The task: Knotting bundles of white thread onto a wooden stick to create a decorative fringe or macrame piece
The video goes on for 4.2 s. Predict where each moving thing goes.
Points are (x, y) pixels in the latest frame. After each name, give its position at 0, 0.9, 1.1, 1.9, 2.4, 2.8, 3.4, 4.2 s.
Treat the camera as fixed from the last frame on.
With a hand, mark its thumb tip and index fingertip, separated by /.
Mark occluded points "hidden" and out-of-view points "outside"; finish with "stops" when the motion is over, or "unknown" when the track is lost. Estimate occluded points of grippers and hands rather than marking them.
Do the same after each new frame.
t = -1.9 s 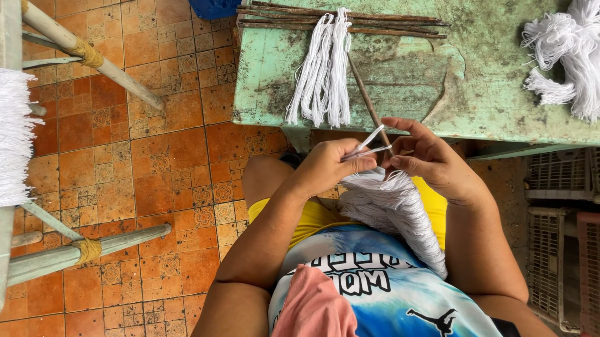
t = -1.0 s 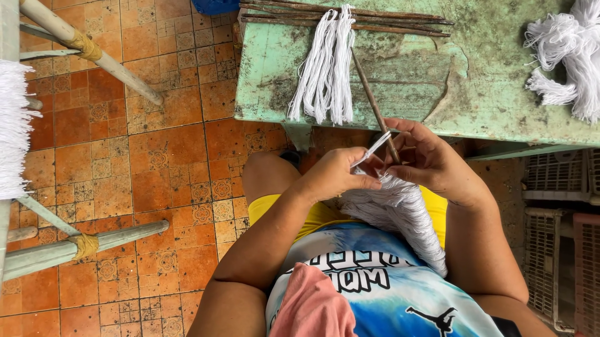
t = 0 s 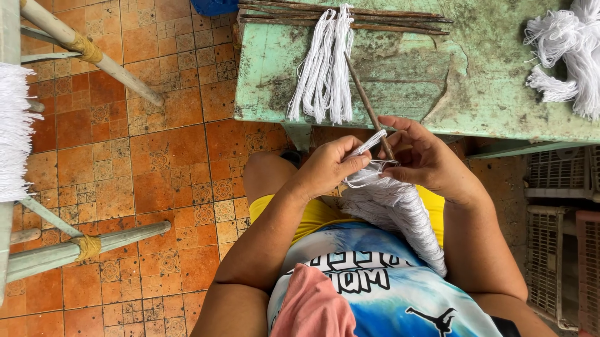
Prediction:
wooden stick loaded with white thread loops: (396, 194) (396, 195) (396, 196) (379, 186) (359, 151) (365, 158) (364, 173) (372, 176)
small bundle of white threads: (364, 148) (369, 152) (370, 156) (332, 128) (292, 109) (310, 113) (333, 122) (340, 132)
left hand: (368, 160)/(368, 157) (373, 166)/(366, 171) (379, 171)/(371, 173) (344, 121)/(347, 132) (294, 94)/(309, 103) (315, 122)/(318, 116) (356, 124)/(350, 130) (360, 165)/(355, 146)
right hand: (382, 177)/(380, 119) (386, 166)/(379, 123) (388, 168)/(380, 123) (398, 156)/(389, 131) (406, 187)/(394, 148) (401, 174)/(405, 171) (364, 170)/(376, 142) (359, 151)/(360, 148)

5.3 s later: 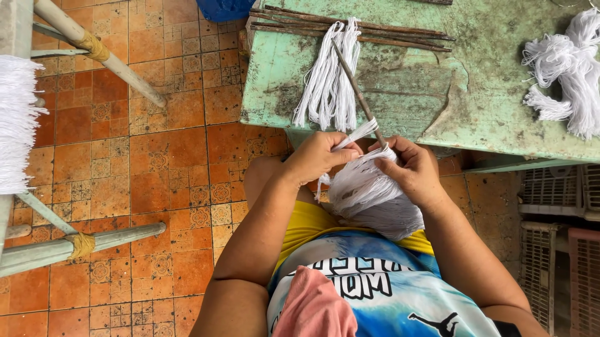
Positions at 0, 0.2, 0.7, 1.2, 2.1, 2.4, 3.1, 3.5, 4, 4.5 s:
small bundle of white threads: (352, 138) (354, 137) (357, 138) (361, 136) (365, 138) (365, 140) (353, 140) (358, 137) (362, 137) (353, 121)
left hand: (360, 156)/(358, 154) (360, 156)/(359, 153) (364, 159)/(360, 156) (362, 149)/(359, 160) (365, 149)/(358, 164) (367, 157)/(357, 166) (370, 158)/(370, 154) (358, 155)/(359, 155) (370, 163)/(364, 155) (351, 129)/(353, 134)

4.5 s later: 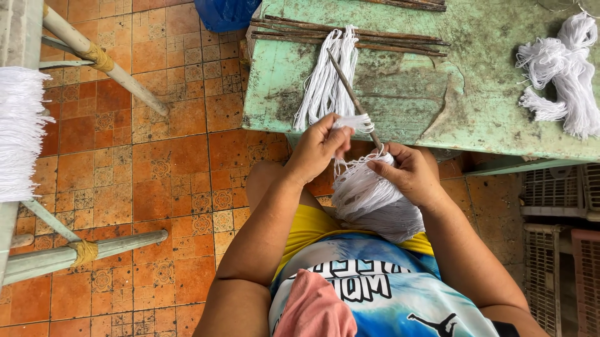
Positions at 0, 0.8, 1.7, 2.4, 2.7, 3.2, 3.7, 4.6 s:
small bundle of white threads: (351, 124) (357, 132) (358, 137) (357, 138) (357, 136) (356, 131) (347, 123) (330, 141)
left hand: (348, 131)/(351, 136) (359, 144)/(354, 147) (362, 160)/(358, 154) (361, 163)/(359, 157) (360, 164)/(358, 156) (358, 135)/(357, 145) (353, 123)/(351, 131) (342, 128)/(343, 134)
right hand: (365, 163)/(372, 162) (361, 162)/(368, 158) (370, 163)/(374, 160) (374, 155)/(374, 155) (375, 153)/(375, 154) (369, 157)/(372, 158) (372, 159)/(372, 151) (363, 166)/(372, 186)

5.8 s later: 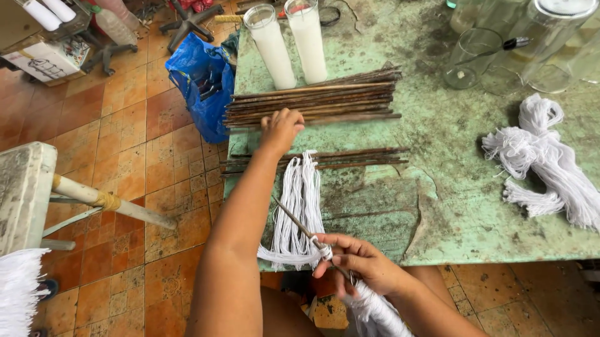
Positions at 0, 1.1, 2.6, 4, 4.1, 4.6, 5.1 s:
wooden stick loaded with white thread loops: (364, 300) outside (390, 320) outside (373, 336) outside outside
small bundle of white threads: (298, 257) (291, 299) outside hidden hidden hidden hidden
thin brown wooden stick: hidden (148, 260) (206, 203) hidden hidden hidden hidden
left hand: (304, 127)/(303, 127) (128, 223)/(108, 256) (98, 335)/(97, 318) (353, 303)/(353, 293) (356, 303)/(348, 279) (350, 296)/(354, 292) (342, 288)/(346, 288)
right hand: (335, 259)/(315, 240) (332, 320)/(299, 291) (388, 269)/(386, 257) (366, 298)/(365, 291) (370, 291)/(367, 283) (364, 301)/(360, 295) (361, 314)/(360, 287)

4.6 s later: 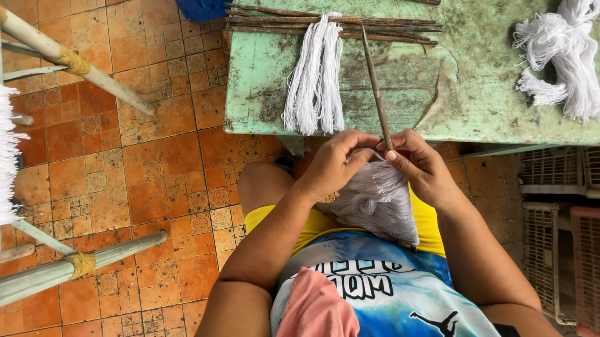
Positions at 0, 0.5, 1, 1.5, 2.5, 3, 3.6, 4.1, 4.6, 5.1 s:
left hand: (374, 149)/(377, 147) (364, 145)/(366, 147) (362, 153)/(365, 155) (361, 146)/(365, 154) (364, 135)/(366, 138) (373, 155)/(368, 154) (370, 150)/(368, 152) (374, 156)/(370, 151) (360, 136)/(361, 138) (385, 173)/(380, 129)
right hand: (386, 154)/(380, 152) (375, 171)/(378, 148) (379, 153)/(379, 150) (380, 154)/(380, 150) (376, 161)/(379, 155) (375, 157)/(379, 152) (379, 158)/(380, 154) (371, 163)/(376, 156) (369, 176)/(373, 169) (367, 177)/(375, 170)

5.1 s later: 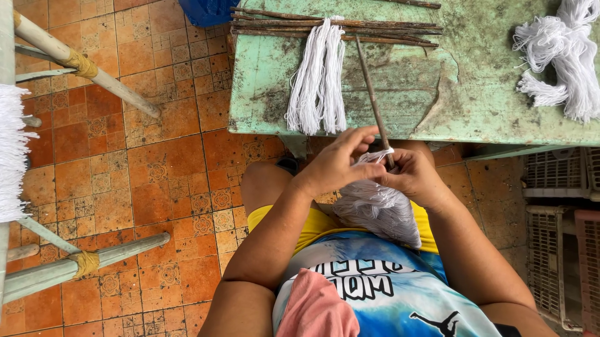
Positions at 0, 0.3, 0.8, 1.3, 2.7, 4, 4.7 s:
left hand: (384, 171)/(379, 129) (379, 160)/(372, 154) (369, 149)/(366, 151) (373, 182)/(370, 168) (380, 172)/(372, 166) (382, 172)/(374, 164) (377, 160)/(370, 168)
right hand: (367, 177)/(375, 170) (368, 184)/(378, 163) (387, 172)/(383, 166) (383, 180)/(387, 164) (383, 170)/(391, 156) (382, 172)/(386, 151) (385, 167)/(390, 155)

